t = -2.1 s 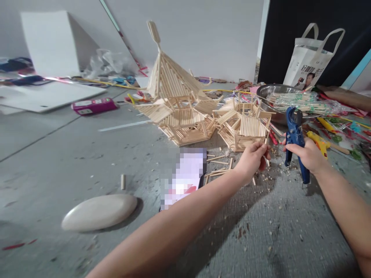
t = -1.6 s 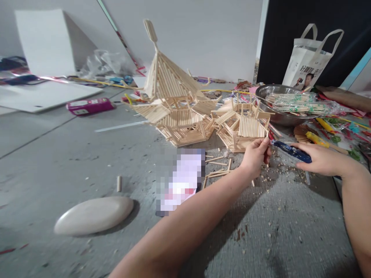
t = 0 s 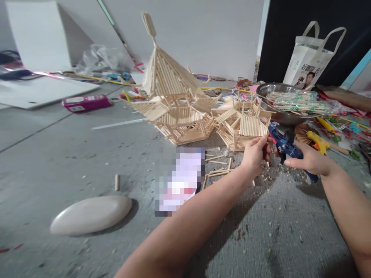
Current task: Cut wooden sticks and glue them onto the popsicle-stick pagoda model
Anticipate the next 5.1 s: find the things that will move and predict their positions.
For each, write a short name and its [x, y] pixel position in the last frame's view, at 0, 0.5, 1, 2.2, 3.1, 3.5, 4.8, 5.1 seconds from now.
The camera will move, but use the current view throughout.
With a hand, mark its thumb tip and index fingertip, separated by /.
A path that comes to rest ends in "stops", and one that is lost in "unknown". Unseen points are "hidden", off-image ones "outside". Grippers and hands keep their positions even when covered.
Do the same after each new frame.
blue cutting pliers: [288, 146] [291, 144] [290, 144] [290, 145] [290, 144] [299, 138] [268, 180] [268, 180]
short wooden stick: [267, 134] [267, 137] [268, 134] [268, 134] [272, 139] [275, 151] [251, 149] [255, 153]
left hand: [268, 135]/[272, 142] [262, 135]/[273, 139] [267, 134]/[273, 141] [268, 134]/[272, 140] [275, 141]/[275, 147] [275, 157]/[275, 163] [249, 155]/[251, 158] [253, 157]/[255, 164]
right hand: [285, 162]/[273, 142] [287, 158]/[278, 150] [287, 159]/[278, 148] [287, 160]/[279, 153] [286, 157]/[279, 149] [284, 144]/[283, 141] [274, 149]/[267, 143] [269, 130]/[263, 125]

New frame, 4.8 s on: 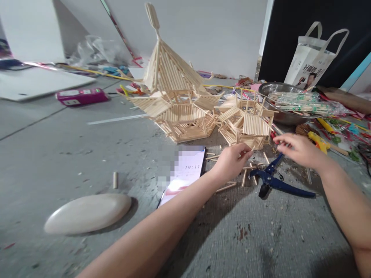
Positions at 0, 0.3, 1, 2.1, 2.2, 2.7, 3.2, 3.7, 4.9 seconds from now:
short wooden stick: [253, 148] [257, 152] [261, 142] [261, 141] [260, 142] [261, 141] [261, 140] [261, 140] [262, 144]
left hand: [252, 154]/[253, 157] [256, 157]/[257, 163] [258, 146]/[260, 157] [259, 142]/[259, 148] [259, 142]/[259, 147] [261, 143]/[259, 148] [261, 142]/[259, 149] [261, 142]/[258, 149] [260, 150]/[257, 158]
right hand: [276, 149]/[269, 142] [271, 129]/[265, 125] [267, 141]/[264, 139] [263, 142]/[258, 139] [263, 142]/[259, 140] [264, 140]/[259, 139] [265, 139]/[262, 133] [265, 141]/[259, 139] [270, 138]/[268, 136]

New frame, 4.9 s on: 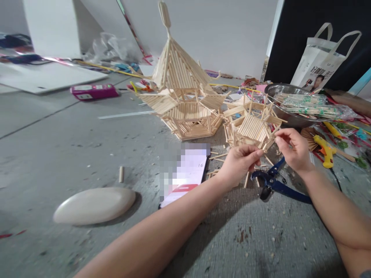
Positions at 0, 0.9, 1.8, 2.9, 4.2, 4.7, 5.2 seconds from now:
blue cutting pliers: [272, 181] [274, 182] [301, 157] [283, 154] [273, 164] stops
short wooden stick: [267, 146] [264, 154] [261, 148] [261, 152] hidden hidden hidden
left hand: [264, 152]/[261, 160] [263, 158]/[264, 165] [256, 150]/[254, 155] [261, 157]/[260, 162] [262, 166]/[264, 171] [264, 167]/[265, 171] [265, 165]/[265, 170]
right hand: [276, 140]/[274, 138] [284, 194]/[289, 186] [308, 174]/[308, 170] [284, 172]/[281, 148] [281, 179]/[273, 159] [279, 177]/[274, 163] [277, 176]/[274, 167]

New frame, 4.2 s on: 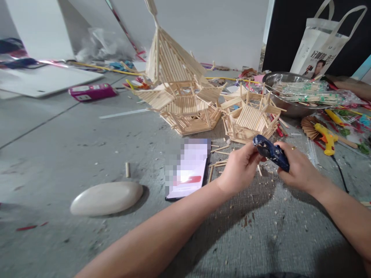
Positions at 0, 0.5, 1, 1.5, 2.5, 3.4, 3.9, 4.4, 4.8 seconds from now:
right hand: [281, 167]/[272, 148] [279, 166]/[274, 152] [277, 164]/[274, 157] [277, 166]/[272, 151] [276, 165]/[277, 162] [275, 165]/[274, 159] [278, 165]/[269, 149] [277, 165]/[271, 148] [278, 165]/[273, 148]

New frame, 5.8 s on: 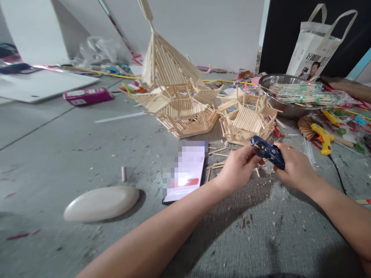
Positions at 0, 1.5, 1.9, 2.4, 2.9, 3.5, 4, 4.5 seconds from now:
blue cutting pliers: [268, 152] [272, 168] [276, 171] stops
short wooden stick: hidden [256, 140] [262, 135] [261, 133] [260, 133] [261, 133] [261, 130] [264, 132]
left hand: [261, 156]/[262, 161] [256, 143]/[253, 155] [261, 137]/[259, 151] [263, 135]/[261, 146] [261, 135]/[258, 140] [262, 135]/[259, 140] stops
right hand: [277, 165]/[272, 146] [278, 179]/[269, 158] [280, 145]/[275, 141] [265, 135]/[259, 131] [262, 133]/[259, 131] [265, 133]/[259, 130] [266, 132]/[259, 130] [274, 135]/[266, 129]

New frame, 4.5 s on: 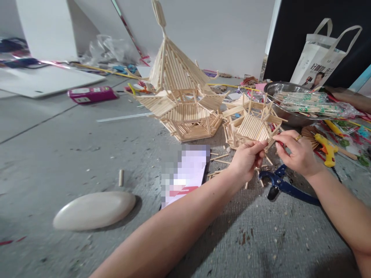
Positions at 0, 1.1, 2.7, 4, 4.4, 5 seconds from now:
yellow hot glue gun: [327, 148] [327, 145] [319, 146] [319, 145] [312, 145] [302, 146]
short wooden stick: [270, 141] [264, 145] [267, 145] [267, 145] [270, 150] [270, 150]
left hand: [268, 141]/[264, 149] [267, 148]/[265, 153] [269, 148]/[268, 153] [269, 148]/[269, 154] [272, 151]/[269, 158] [271, 153]/[268, 161]
right hand: [279, 145]/[272, 139] [323, 150]/[332, 156] [312, 158]/[307, 158] [310, 158]/[304, 156] unknown

